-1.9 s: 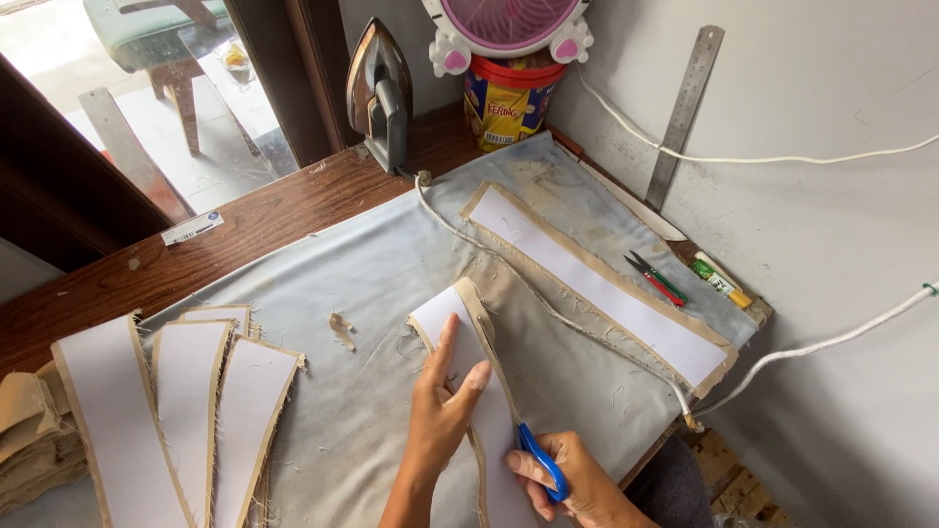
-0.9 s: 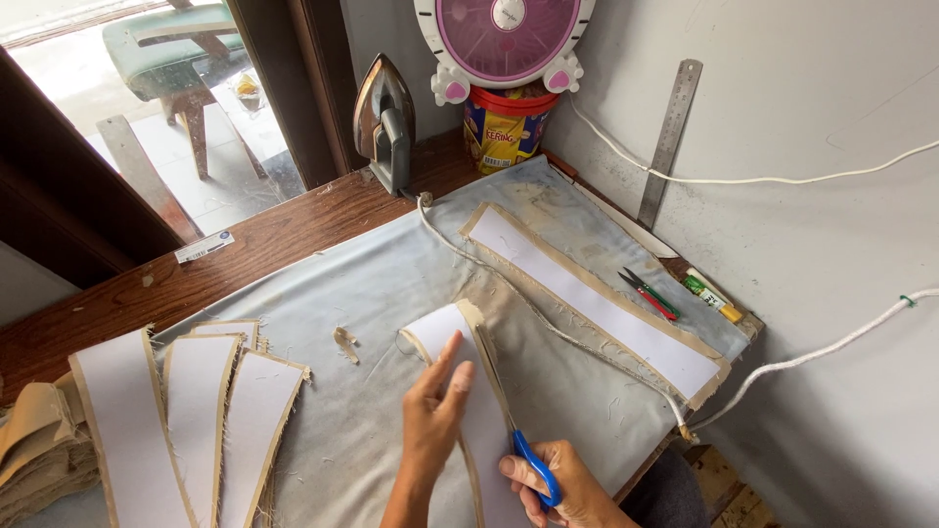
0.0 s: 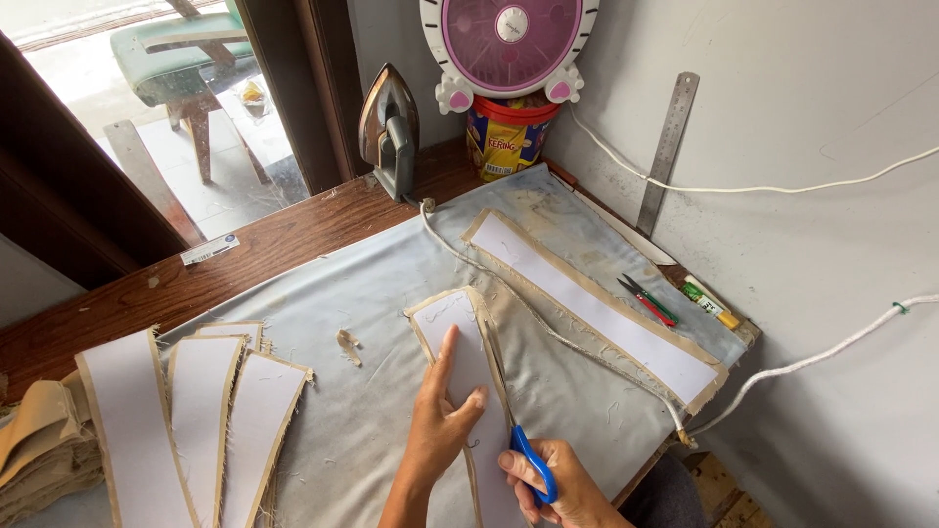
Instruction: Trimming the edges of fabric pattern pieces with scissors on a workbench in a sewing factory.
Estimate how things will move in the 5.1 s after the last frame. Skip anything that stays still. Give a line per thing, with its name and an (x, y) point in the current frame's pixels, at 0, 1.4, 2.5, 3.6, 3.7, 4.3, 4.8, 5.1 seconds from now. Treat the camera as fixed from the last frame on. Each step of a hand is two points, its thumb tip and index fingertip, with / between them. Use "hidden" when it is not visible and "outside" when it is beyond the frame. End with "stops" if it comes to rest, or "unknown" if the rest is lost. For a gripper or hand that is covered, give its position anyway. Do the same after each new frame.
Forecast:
blue-handled scissors: (514, 424) (506, 417) (513, 387) (519, 390) (520, 391) (577, 358) stops
white and tan fabric collar piece: (487, 434) (479, 437) (478, 442) (481, 448) (481, 450) (465, 487) (465, 487) (484, 488)
left hand: (480, 391)/(454, 328) (470, 387)/(452, 327) (476, 398)/(465, 335) (481, 402)/(473, 338) (480, 400)/(471, 338) (496, 402)/(494, 367) (446, 448)/(407, 439) (494, 476)/(471, 398)
right hand: (497, 456)/(510, 483) (490, 447)/(502, 473) (496, 415)/(509, 454) (506, 419)/(519, 450) (507, 418)/(519, 450) (554, 382)/(556, 406) (557, 394)/(562, 421) (562, 394)/(565, 421)

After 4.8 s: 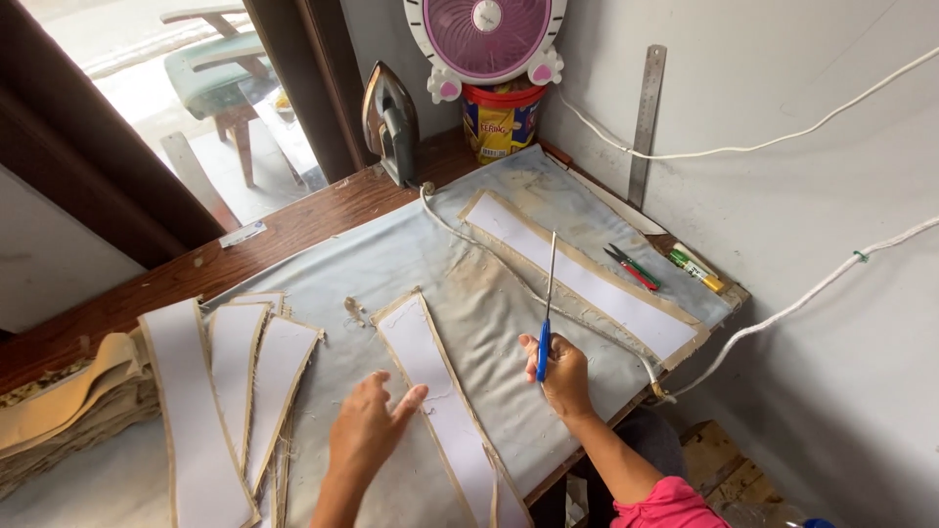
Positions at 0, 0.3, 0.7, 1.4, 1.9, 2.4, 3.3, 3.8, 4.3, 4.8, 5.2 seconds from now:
blue-handled scissors: (546, 317) (548, 317) (550, 319) (545, 321) (543, 321) (545, 320) (552, 319) (553, 321) (543, 332) (533, 413) (548, 439)
white and tan fabric collar piece: (458, 433) (473, 434) (332, 414) (340, 390) (402, 394) (406, 402) (393, 365) (300, 406) (305, 415) (331, 417) (326, 423)
thin tan fabric offcut strip: (494, 491) (494, 491) (362, 498) (352, 456) (369, 467) hidden hidden hidden hidden hidden hidden
left hand: (430, 390)/(400, 386) (479, 421)/(460, 354) (307, 416)/(354, 377) (323, 379)/(351, 342) (355, 507)/(345, 468) (389, 514)/(424, 501) (398, 332)/(436, 323) (282, 416)/(297, 408) (398, 334)/(404, 330) (446, 350)/(471, 341) (451, 361)/(470, 357)
right hand: (531, 346)/(533, 368) (535, 345)/(535, 367) (535, 345)/(536, 372) (529, 345)/(534, 372) (527, 346)/(523, 355) (516, 342)/(525, 362) (523, 341)/(533, 364) (534, 351)/(538, 372) (531, 359)/(534, 384) (525, 450)/(533, 461) (540, 480)/(554, 489)

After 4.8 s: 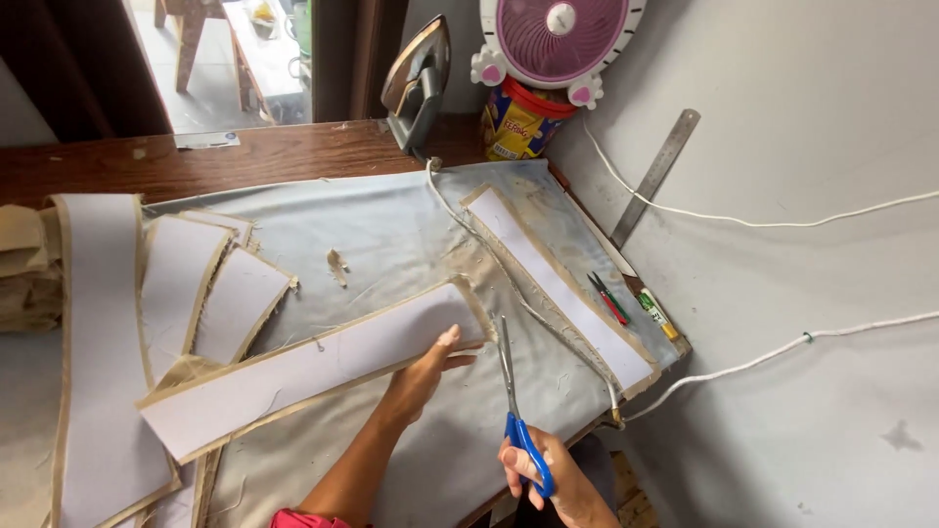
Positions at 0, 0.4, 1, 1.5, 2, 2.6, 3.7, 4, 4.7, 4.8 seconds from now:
blue-handled scissors: (514, 411) (520, 440) (504, 410) (506, 413) (507, 412) (507, 414) stops
left hand: (453, 327)/(470, 325) (455, 340)/(467, 341) (450, 338)/(465, 336) (450, 339)/(466, 338) (456, 348)/(464, 343) (455, 350)/(464, 344) (472, 359)/(477, 369) (473, 359)/(477, 370) (473, 359)/(475, 376) (476, 363)/(477, 381)
right hand: (501, 446)/(502, 458) (507, 479)/(516, 490) (491, 453)/(499, 459) (491, 457)/(501, 462) (493, 454)/(503, 464) (493, 457)/(503, 466) (495, 458)/(519, 468) (495, 459)/(518, 467) (501, 460)/(521, 479) (497, 458)/(521, 474)

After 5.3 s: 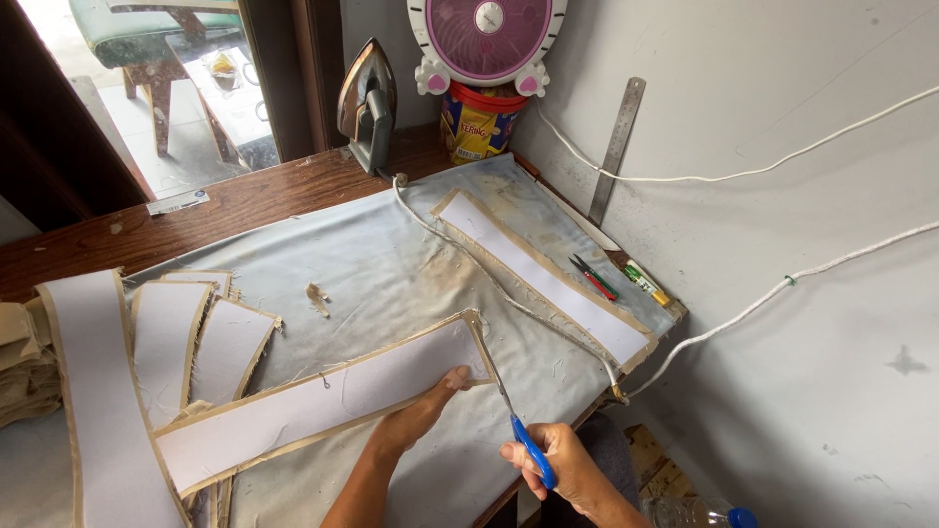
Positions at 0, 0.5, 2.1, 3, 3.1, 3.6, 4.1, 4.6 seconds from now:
blue-handled scissors: (512, 412) (514, 411) (526, 402) (582, 430) (577, 433) (593, 453) (542, 502) (519, 465)
white and tan fabric collar piece: (305, 406) (311, 406) (319, 396) (312, 471) (312, 471) (310, 475) (326, 430) (312, 432)
right hand: (501, 450)/(528, 467) (500, 448)/(526, 464) (518, 434)/(521, 457) (577, 458)/(576, 485) (573, 461)/(573, 489) (586, 485)/(587, 509) outside (524, 506)/(527, 522)

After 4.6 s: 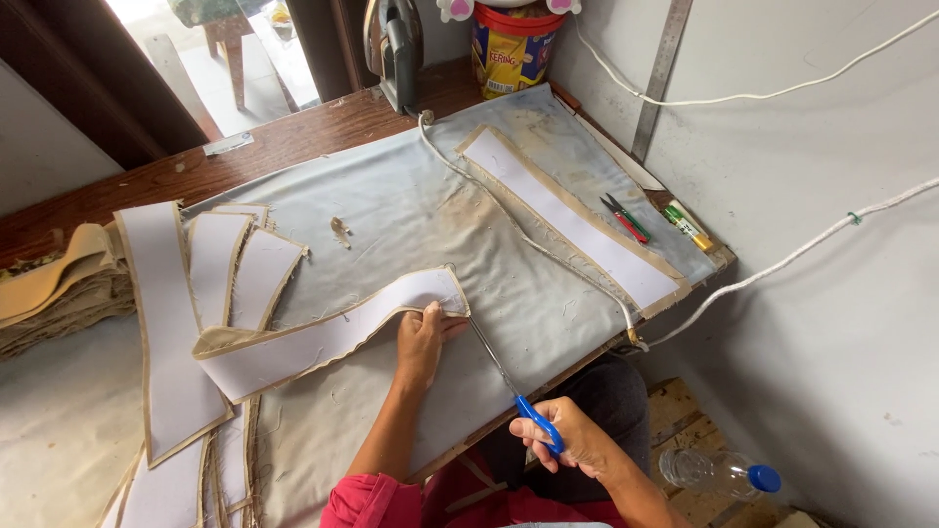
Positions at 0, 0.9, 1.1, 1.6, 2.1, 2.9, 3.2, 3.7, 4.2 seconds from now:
blue-handled scissors: (515, 392) (517, 395) (531, 396) (577, 427) (570, 427) (500, 442) (501, 440) (495, 433) (494, 433)
white and tan fabric collar piece: (323, 342) (324, 340) (328, 342) (330, 354) (359, 244) (372, 265) stops
left hand: (436, 302)/(456, 317) (436, 304)/(460, 312) (451, 315)/(467, 324) (267, 388)/(252, 380) (344, 223)/(345, 216) (387, 348)/(391, 344) (385, 349)/(400, 342) (385, 350)/(391, 334) (385, 351)/(392, 334)
right hand: (513, 427)/(518, 443) (512, 429)/(534, 448) (527, 433)/(532, 448) (572, 461)/(577, 481) (565, 463)/(574, 485) (498, 482)/(519, 487) (498, 480)/(522, 484) stops

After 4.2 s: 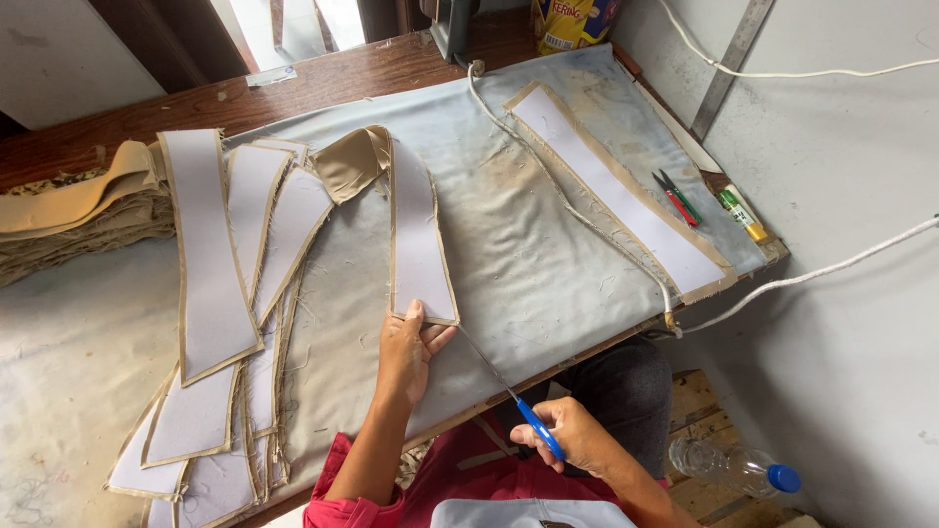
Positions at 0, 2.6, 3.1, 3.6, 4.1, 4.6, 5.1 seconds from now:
blue-handled scissors: (515, 396) hidden hidden (604, 441) (657, 457) (681, 449) (648, 438)
white and tan fabric collar piece: (414, 214) (40, 525) outside (297, 214) stops
white and tan fabric collar piece: (616, 194) (616, 194) (616, 194) (616, 194) (599, 183) (592, 180) (530, 175)
left hand: (415, 302)/(422, 286) (73, 522)/outside outside (428, 262)/(406, 226) (655, 310)/(683, 266) (652, 243)/(652, 234) (522, 146)/(541, 155)

